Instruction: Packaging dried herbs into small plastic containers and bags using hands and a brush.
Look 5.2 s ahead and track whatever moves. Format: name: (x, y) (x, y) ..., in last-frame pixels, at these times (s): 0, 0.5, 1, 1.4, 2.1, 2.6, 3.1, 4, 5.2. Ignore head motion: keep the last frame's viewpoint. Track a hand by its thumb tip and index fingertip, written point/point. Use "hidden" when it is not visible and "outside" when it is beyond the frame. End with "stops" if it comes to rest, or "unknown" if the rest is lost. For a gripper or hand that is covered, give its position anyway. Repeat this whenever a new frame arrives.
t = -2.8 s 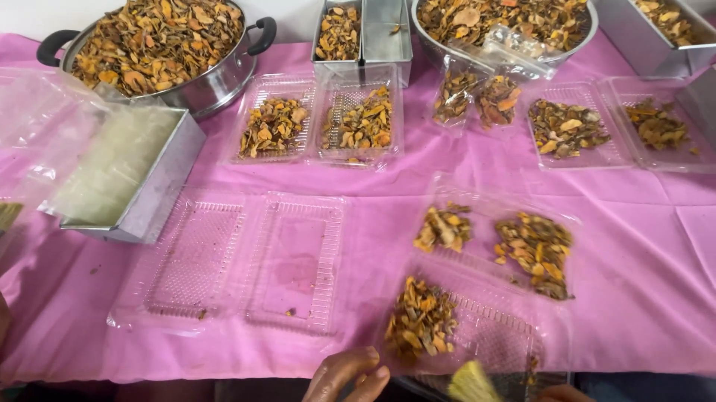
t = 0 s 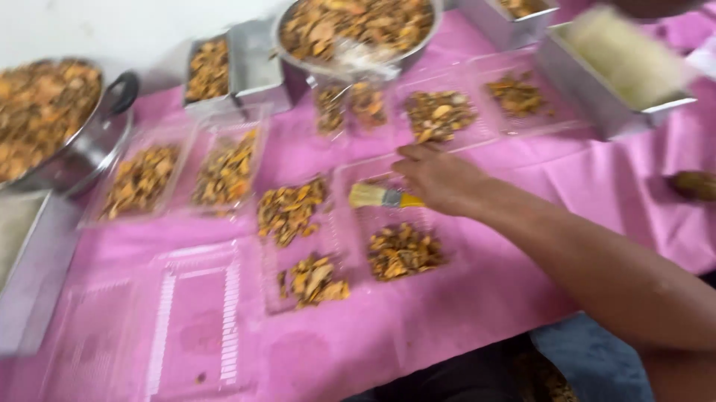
yellow-handled brush: (401, 199) (419, 238) stops
small clear zip bag: hidden hidden hidden hidden hidden (504, 114) (398, 274) (386, 281) (403, 284)

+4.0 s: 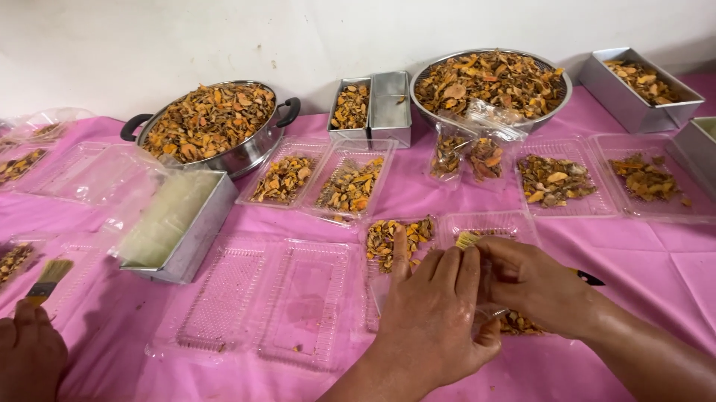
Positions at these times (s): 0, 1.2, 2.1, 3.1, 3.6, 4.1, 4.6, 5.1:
small clear zip bag: (483, 293) (496, 301) (445, 282) (480, 280) (442, 288) (454, 292) (469, 286) (481, 278)
portion of dried herb slices: (519, 323) hidden (494, 310) (520, 314) (491, 317) (496, 324) (513, 267) (499, 263)
left hand: (493, 323)/(471, 249) (498, 360)/(476, 244) (440, 314)/(429, 250) (512, 320)/(465, 235) (449, 324)/(421, 241) (466, 333)/(436, 244) (488, 326)/(448, 240) (508, 315)/(462, 240)
right hand: (472, 295)/(468, 279) (483, 306)/(464, 272) (523, 311)/(489, 299) (517, 288)/(503, 282) (501, 305)/(473, 300) (499, 314)/(474, 298) (514, 284)/(497, 267) (505, 274)/(486, 250)

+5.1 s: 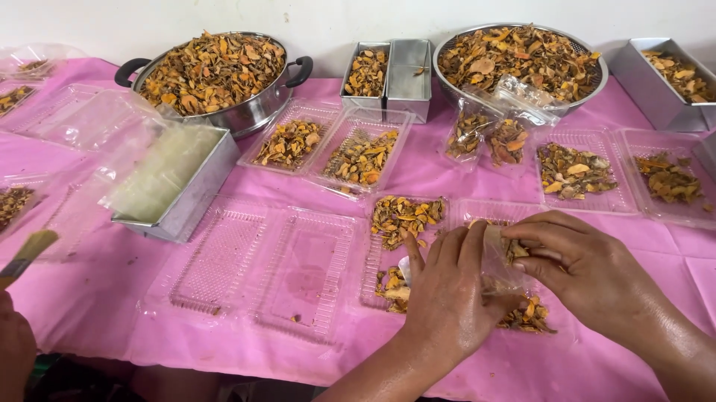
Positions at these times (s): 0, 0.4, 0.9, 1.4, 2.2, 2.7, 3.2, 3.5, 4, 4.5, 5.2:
small clear zip bag: (494, 264) (491, 263) (491, 260) (465, 262) (478, 265) (471, 256) (484, 264) (482, 266) (477, 261) (478, 269) (492, 281)
portion of dried herb slices: (515, 250) (514, 252) (505, 264) (463, 262) (475, 272) (497, 264) (512, 259) (504, 259) (492, 261) hidden hidden
left hand: (518, 304)/(480, 223) (526, 296)/(480, 227) (526, 298)/(479, 225) (504, 314)/(444, 210) (510, 301)/(458, 212) (487, 285)/(458, 212) (497, 296)/(476, 229) (496, 292)/(479, 230) (507, 292)/(472, 226) (506, 300)/(487, 242) (518, 298)/(489, 229)
right hand: (519, 262)/(502, 236) (518, 263)/(506, 238) (522, 261)/(506, 242) (509, 277)/(500, 268) (475, 318)/(461, 291) (503, 286)/(488, 270) (517, 264)/(501, 248) (511, 267)/(500, 250) (506, 263)/(490, 240) (493, 306)/(478, 301) (508, 295)/(514, 331)

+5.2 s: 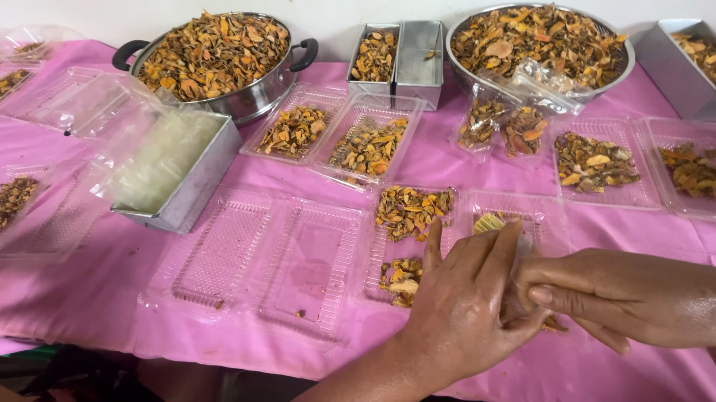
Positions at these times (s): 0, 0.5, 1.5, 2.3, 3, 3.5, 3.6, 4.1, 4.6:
small clear zip bag: (515, 279) (474, 250) (493, 246) (489, 242) (505, 244) (507, 248) (508, 248) (504, 247) (494, 243)
left hand: (544, 299)/(514, 224) (458, 282)/(449, 199) (498, 279)/(468, 192) (492, 272)/(475, 194) (497, 282)/(493, 207) (503, 287)/(498, 208) (509, 284)/(495, 206) (521, 279)/(495, 205) (516, 273)/(472, 189)
right hand: (532, 294)/(535, 331) (544, 315)/(491, 288) (501, 293)/(478, 292) (550, 249)/(537, 244) (533, 252)/(521, 246) (562, 231)/(551, 221) (546, 241)/(534, 223) (543, 229)/(528, 218) (574, 234)/(544, 213)

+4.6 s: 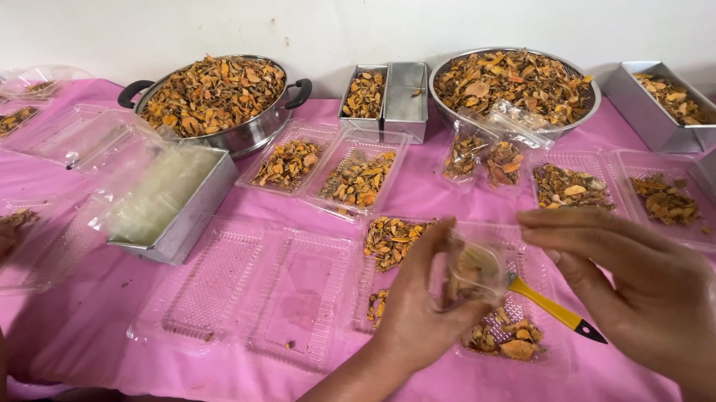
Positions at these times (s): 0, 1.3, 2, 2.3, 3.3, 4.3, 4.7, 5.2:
small clear zip bag: (472, 272) (481, 263) (475, 259) (480, 261) (468, 273) (466, 259) (463, 253) (460, 252)
portion of dried herb slices: (468, 277) hidden (467, 264) (467, 266) hidden (452, 273) (441, 264) (438, 261)
left hand: (493, 301)/(451, 220) (454, 273)/(466, 218) (476, 288)/(457, 216) (490, 292)/(463, 220) (485, 288)/(473, 228) (459, 280)/(455, 220) (456, 278)/(438, 211) (448, 275)/(431, 212)
right hand: (545, 263)/(516, 244) (510, 268)/(496, 254) (508, 255)/(483, 237) (524, 250)/(493, 244) (476, 292)/(464, 290) (503, 279)/(478, 260) (494, 338)/(472, 303) (476, 349)/(464, 323)

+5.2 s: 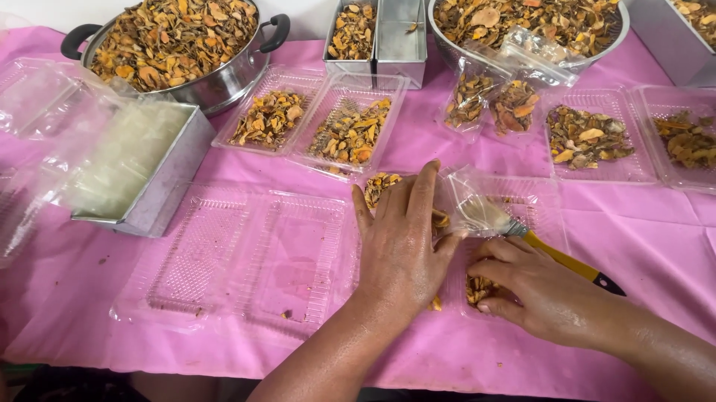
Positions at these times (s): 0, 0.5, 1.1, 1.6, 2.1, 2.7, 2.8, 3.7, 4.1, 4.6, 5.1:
portion of dried herb slices: (441, 221) (444, 226) (446, 226) (445, 225) (447, 226) (454, 226) (453, 226) (457, 226) (455, 221) stops
left hand: (451, 235)/(433, 166) (456, 235)/(437, 168) (454, 235)/(440, 170) (459, 238)/(439, 170) (465, 240)/(441, 168) (468, 244)/(447, 173) (471, 246)/(446, 173) (482, 249)/(451, 179) (491, 239)/(452, 165) (481, 235)/(429, 157) (485, 238)/(437, 157)
right hand: (480, 308)/(467, 282) (481, 309)/(476, 297) (484, 303)/(479, 293) (480, 311)/(463, 302) (495, 288)/(477, 285) (540, 191)/(531, 165) (525, 197)/(508, 173) (514, 196)/(496, 180) (558, 181)/(526, 162) (558, 299)/(469, 285) (547, 303)/(460, 298)

